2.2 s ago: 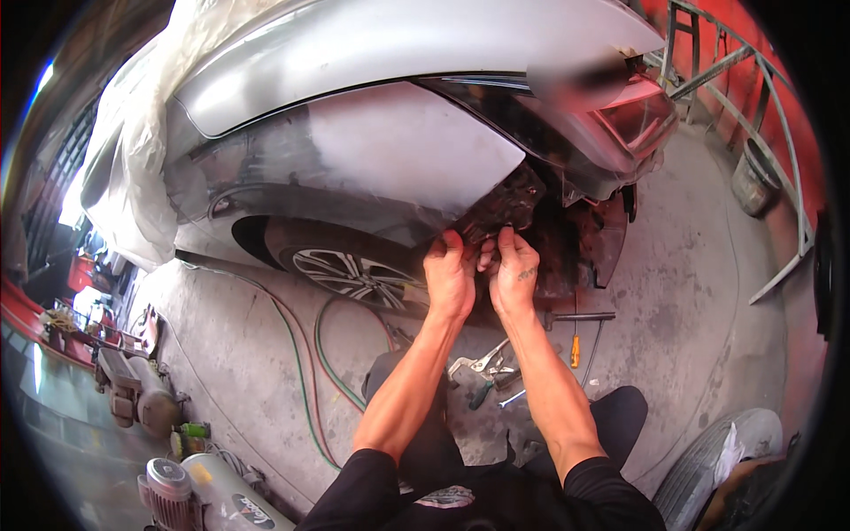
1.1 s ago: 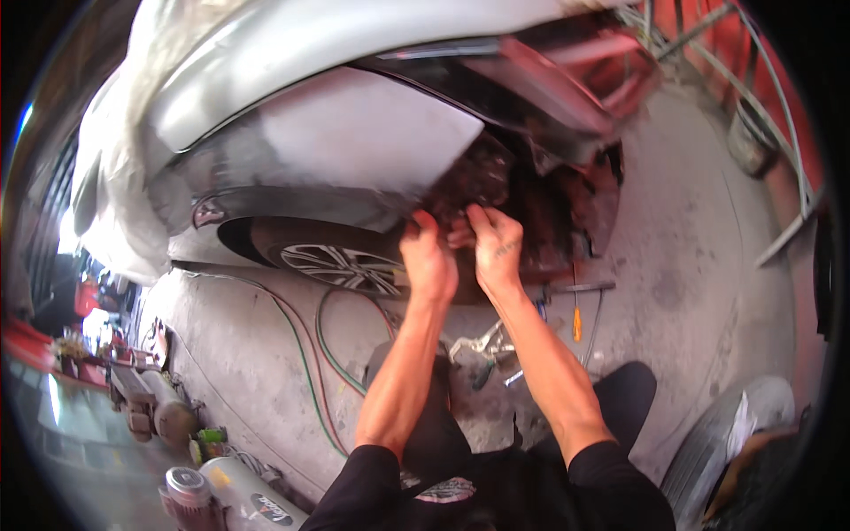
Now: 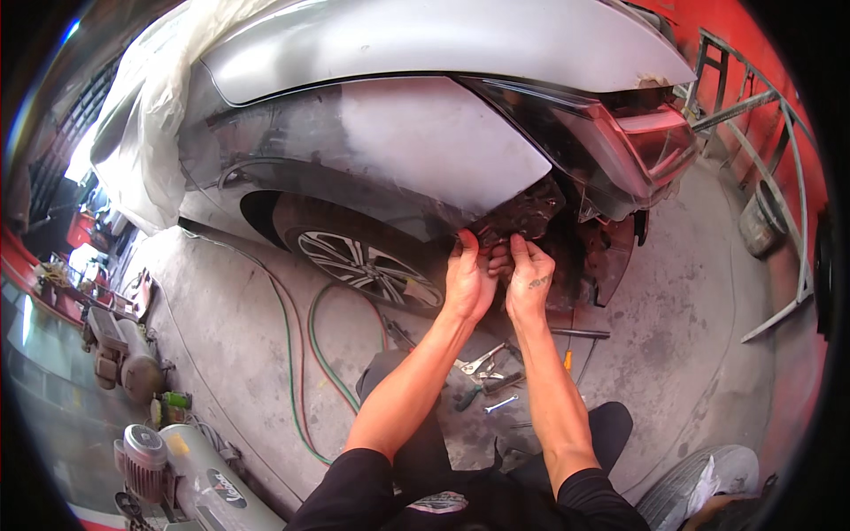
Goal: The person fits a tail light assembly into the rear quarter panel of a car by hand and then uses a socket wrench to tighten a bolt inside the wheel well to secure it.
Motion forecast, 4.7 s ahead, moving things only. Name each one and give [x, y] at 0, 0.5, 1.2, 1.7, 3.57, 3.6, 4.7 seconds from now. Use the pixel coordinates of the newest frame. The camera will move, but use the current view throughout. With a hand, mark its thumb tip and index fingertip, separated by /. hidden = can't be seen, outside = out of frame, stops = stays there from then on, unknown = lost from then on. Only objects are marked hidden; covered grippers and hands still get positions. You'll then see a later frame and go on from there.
left hand: [461, 231]/[492, 226] [465, 229]/[496, 227] [459, 228]/[492, 220] [448, 224]/[490, 223] [450, 224]/[491, 216] [451, 225]/[491, 217] [454, 228]/[478, 207]
right hand: [516, 234]/[501, 244] [518, 232]/[504, 242] [513, 235]/[500, 243] [512, 240]/[495, 248] [520, 238]/[505, 248] [519, 240]/[505, 248] [551, 404]/[554, 393]

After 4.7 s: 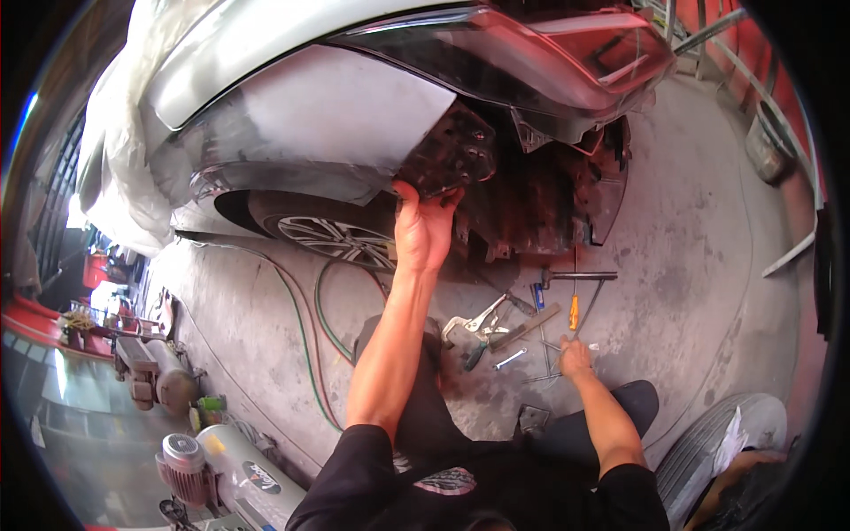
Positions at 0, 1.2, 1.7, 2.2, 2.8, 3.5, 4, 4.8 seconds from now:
long metal T-handle socket wrench: [584, 319] [572, 324] [575, 335] [543, 312] [526, 302] [525, 305] [555, 336] [540, 341]
left hand: [394, 186]/[422, 158] [410, 182]/[420, 140] [421, 181]/[424, 143] [422, 180]/[427, 143] [426, 177]/[427, 140] [429, 178]/[428, 148] [436, 175]/[440, 147] [436, 175]/[444, 151]
right hand: [562, 353]/[566, 341] [587, 355]/[586, 344] [536, 452]/[552, 431] [494, 434]/[498, 417] [475, 410]/[464, 389] [412, 408]/[457, 407] [383, 425]/[489, 523] [429, 451]/[435, 441]

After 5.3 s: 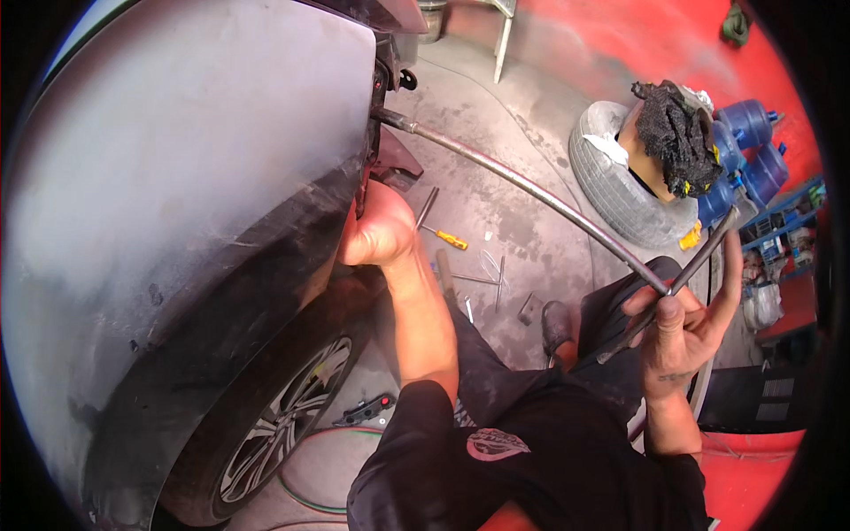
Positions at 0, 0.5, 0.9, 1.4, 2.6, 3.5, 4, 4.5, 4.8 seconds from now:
long metal T-handle socket wrench: [547, 198] [545, 191] [546, 194] [541, 201] [534, 200] [515, 193] [514, 194] [523, 197] [511, 227]
right hand: [678, 299]/[700, 234] [658, 287]/[664, 240] [657, 293]/[660, 245] [640, 296]/[656, 262] [636, 281]/[608, 255] [596, 331]/[608, 254] [611, 280]/[604, 245] [616, 277]/[609, 242] [599, 304]/[599, 269]

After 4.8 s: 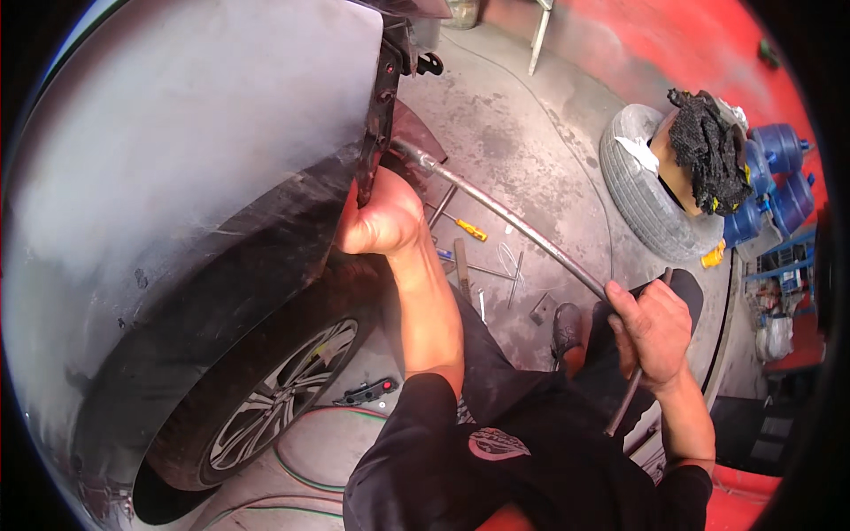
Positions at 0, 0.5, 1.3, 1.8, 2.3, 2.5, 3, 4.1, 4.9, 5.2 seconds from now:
long metal T-handle socket wrench: [523, 227] [503, 219] [538, 216] [540, 233] [542, 240] [551, 213] [544, 231] [535, 247] [524, 229] [528, 228]
left hand: [338, 177]/[322, 137] [341, 188]/[323, 155] [345, 188]/[330, 151] [337, 223]/[307, 159] [338, 223]/[305, 159] [364, 228]/[336, 161] [381, 216]/[355, 166] [334, 210]/[300, 157] [343, 180]/[341, 150] [338, 182]/[328, 151]
right hand: [608, 319]/[610, 284] [585, 335]/[588, 279] [665, 294]/[691, 241] [650, 324]/[660, 271] [614, 339]/[627, 289] [646, 319]/[674, 265] [627, 328]/[620, 316] [634, 336]/[641, 289] [643, 322]/[616, 308] [651, 313]/[677, 258]

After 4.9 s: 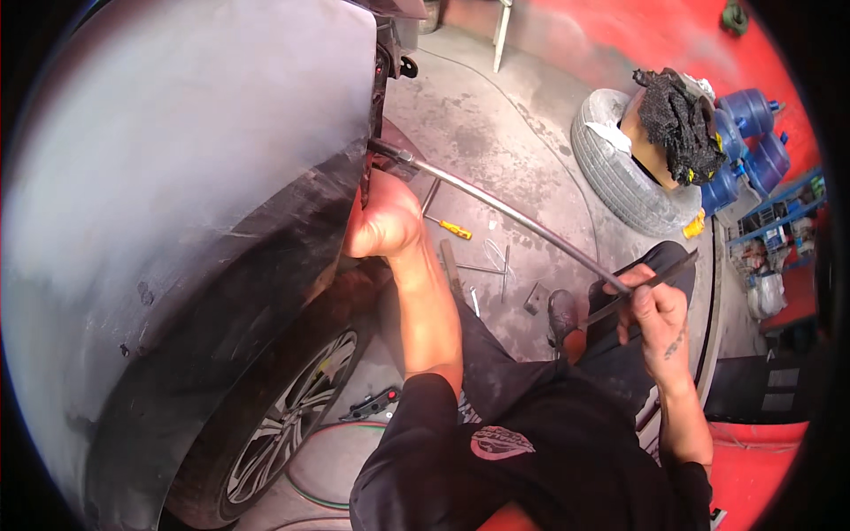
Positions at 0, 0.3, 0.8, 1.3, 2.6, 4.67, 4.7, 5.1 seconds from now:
left hand: [337, 184]/[333, 154] [334, 186]/[321, 155] [336, 185]/[321, 155] [330, 187]/[323, 155] [333, 190]/[290, 151] [327, 87]/outside [325, 86]/outside [317, 82]/outside
right hand: [644, 289]/[615, 281] [652, 278]/[666, 226] [620, 306]/[630, 264] [596, 326]/[583, 281] [588, 331]/[618, 322] [414, 113]/[386, 116] [412, 99]/[377, 104] [403, 46]/[356, 64]

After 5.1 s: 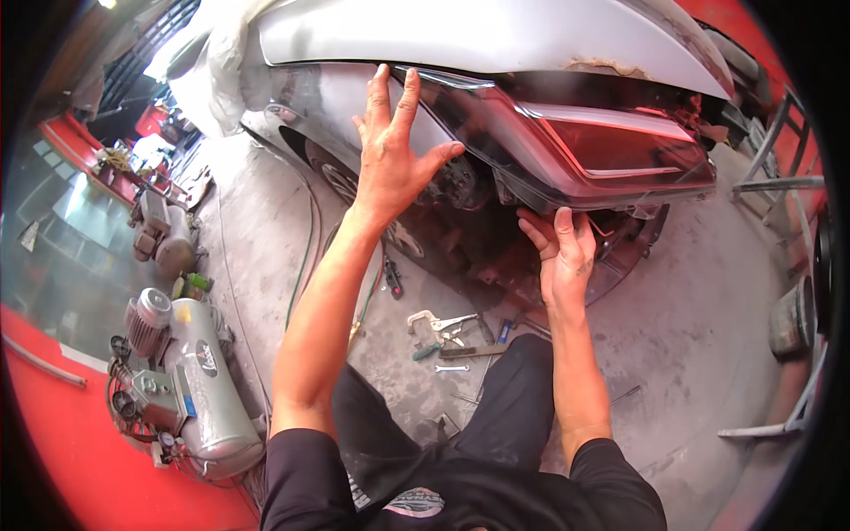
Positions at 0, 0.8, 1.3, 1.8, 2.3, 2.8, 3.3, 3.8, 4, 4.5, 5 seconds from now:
left hand: [457, 147]/[414, 70] [469, 140]/[416, 58] [468, 150]/[418, 68] [456, 146]/[413, 67] [472, 140]/[426, 64] [488, 147]/[427, 72] [472, 149]/[409, 78] [403, 93]/[374, 62] [399, 90]/[368, 62] [401, 99]/[367, 66] [404, 99]/[374, 61]
right hand: [568, 210]/[561, 187] [591, 204]/[570, 174] [589, 213]/[570, 183] [579, 208]/[568, 179] [593, 207]/[567, 180] [603, 211]/[572, 182] [604, 209]/[573, 183] [597, 216]/[564, 180] [589, 213]/[556, 179] [590, 218]/[557, 181] [592, 211]/[561, 180]

